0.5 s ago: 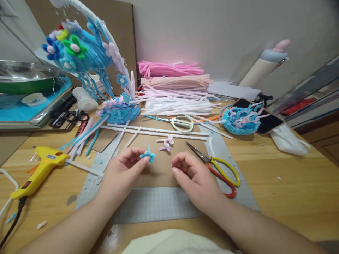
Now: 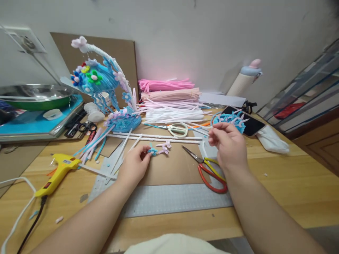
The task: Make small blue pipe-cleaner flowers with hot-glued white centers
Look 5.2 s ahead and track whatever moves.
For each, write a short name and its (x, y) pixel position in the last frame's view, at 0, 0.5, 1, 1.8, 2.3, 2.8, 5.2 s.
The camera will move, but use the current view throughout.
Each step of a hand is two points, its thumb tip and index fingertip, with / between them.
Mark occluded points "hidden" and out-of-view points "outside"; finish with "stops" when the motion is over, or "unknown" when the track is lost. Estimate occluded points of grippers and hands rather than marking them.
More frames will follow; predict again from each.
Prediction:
blue pipe cleaner: hidden hidden hidden hidden (194, 104) (175, 162) (169, 164)
left hand: (153, 153)/(153, 149) (141, 154)/(143, 149) (146, 164)/(151, 160) (148, 168)/(154, 167) (141, 164)/(143, 151) (146, 165)/(152, 161) unknown
right hand: (211, 129)/(212, 128) (192, 136)/(190, 139) (207, 122)/(202, 120) unknown

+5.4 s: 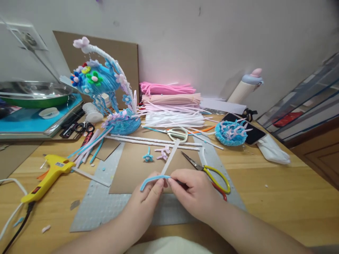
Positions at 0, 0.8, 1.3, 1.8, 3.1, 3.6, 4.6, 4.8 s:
blue pipe cleaner: (165, 177) (195, 150) (195, 155) (179, 197) (166, 181) (162, 181) (162, 191) (164, 189)
pair of translucent glue sticks: (166, 167) (151, 173) (149, 165) (153, 166) (167, 173) (166, 175) (163, 195) (166, 189)
left hand: (166, 180)/(163, 193) (160, 180)/(159, 179) (155, 166)/(162, 175) (156, 171)/(159, 186) (163, 181)/(163, 197) (164, 180)/(158, 199) (168, 195)/(158, 213) (166, 186)/(159, 208)
right hand: (170, 180)/(174, 192) (201, 148)/(210, 148) (205, 147)/(212, 147) (193, 169)/(189, 190) (163, 183)/(166, 185) (160, 185)/(163, 185) (171, 194)/(172, 201) (172, 196)/(171, 204)

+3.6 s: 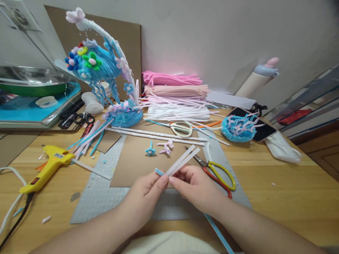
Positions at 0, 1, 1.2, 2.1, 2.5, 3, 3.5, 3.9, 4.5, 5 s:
blue pipe cleaner: (165, 176) (166, 186) (167, 185) (169, 192) (167, 184) (175, 243) (171, 199) (169, 186) (173, 214) (170, 186)
pair of translucent glue sticks: (172, 171) (172, 188) (176, 181) (175, 195) (173, 176) (190, 253) (173, 211) (175, 179) (179, 216) (178, 181)
left hand: (168, 175)/(161, 194) (172, 191)/(162, 209) (170, 182)/(163, 203) (172, 198)/(157, 213) (167, 178)/(158, 199) (176, 241)/outside (173, 202)/(160, 220) (167, 182)/(158, 207) (171, 214)/(153, 228) (170, 184)/(156, 205)
right hand: (163, 180)/(166, 181) (175, 190)/(176, 197) (177, 192)/(175, 200) (178, 197)/(181, 204) (176, 192)/(175, 201) (181, 237)/(184, 239) (182, 199)/(183, 208) (178, 194)/(174, 198) (183, 207)/(184, 216) (182, 199)/(174, 195)

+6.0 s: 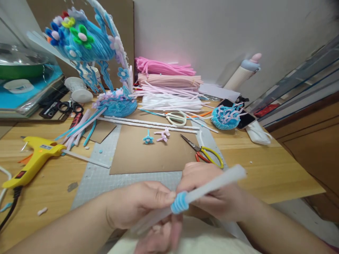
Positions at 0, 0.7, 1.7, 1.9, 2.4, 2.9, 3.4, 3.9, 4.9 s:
blue pipe cleaner: (180, 203) (171, 175) (170, 174) (171, 175) (172, 173) (171, 171) (170, 171) (171, 173) (167, 166)
pair of translucent glue sticks: (191, 197) (162, 185) (162, 185) (161, 185) (163, 185) (162, 184) (162, 185) (160, 185) (157, 184)
left hand: (181, 192)/(176, 239) (174, 168)/(167, 181) (171, 165)/(167, 182) (171, 166)/(165, 184) (174, 167)/(169, 181) (174, 165)/(169, 178) (174, 168)/(170, 181) (174, 162)/(166, 176) (172, 159)/(165, 173)
right hand: (183, 196)/(176, 207) (173, 177)/(177, 189) (176, 175)/(171, 178) (179, 176)/(172, 178) (174, 176)/(176, 186) (174, 177)/(172, 173) (173, 177)/(174, 185) (175, 178)/(170, 179) (172, 171)/(169, 172)

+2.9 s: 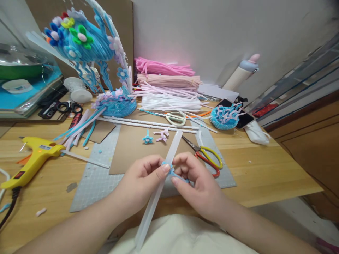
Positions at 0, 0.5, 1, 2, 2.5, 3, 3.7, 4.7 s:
blue pipe cleaner: (171, 171) (169, 170) (170, 172) (166, 166) (167, 166) (176, 155) (187, 191) (200, 163)
pair of translucent glue sticks: (161, 183) (161, 184) (159, 184) (156, 183) (158, 183) (177, 155) (201, 189) (114, 149)
left hand: (173, 165)/(168, 178) (173, 167)/(169, 180) (173, 162)/(165, 176) (171, 158)/(164, 172) (172, 162)/(166, 174) (174, 165)/(175, 174) (172, 200)/(162, 218) (103, 173)/(103, 174)
right hand: (173, 177)/(171, 173) (172, 177)/(173, 185) (174, 178)/(169, 178) (172, 171)/(168, 172) (170, 173)/(171, 181) (178, 165)/(174, 164) (174, 197)/(177, 193) (199, 156)/(194, 152)

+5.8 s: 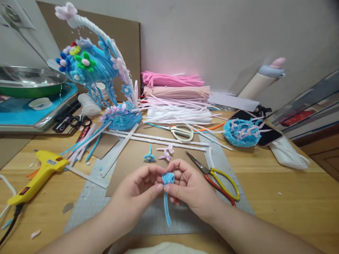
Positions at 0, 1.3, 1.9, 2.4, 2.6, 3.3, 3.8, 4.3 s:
blue pipe cleaner: (168, 179) (158, 176) (161, 183) (161, 186) (161, 183) (160, 178) (162, 185) (162, 189)
left hand: (167, 185)/(168, 177) (157, 172)/(156, 168) (163, 178)/(164, 178) (164, 177)/(166, 178) (162, 179)/(162, 175) (163, 178)/(160, 174) (165, 188)/(166, 182) (166, 189)/(172, 189)
right hand: (162, 190)/(169, 174) (167, 192)/(165, 185) (170, 194)/(170, 187) (170, 221)/(155, 213) (169, 224)/(159, 219) (176, 192)/(169, 191) (167, 194)/(177, 196) (166, 192)/(176, 193)

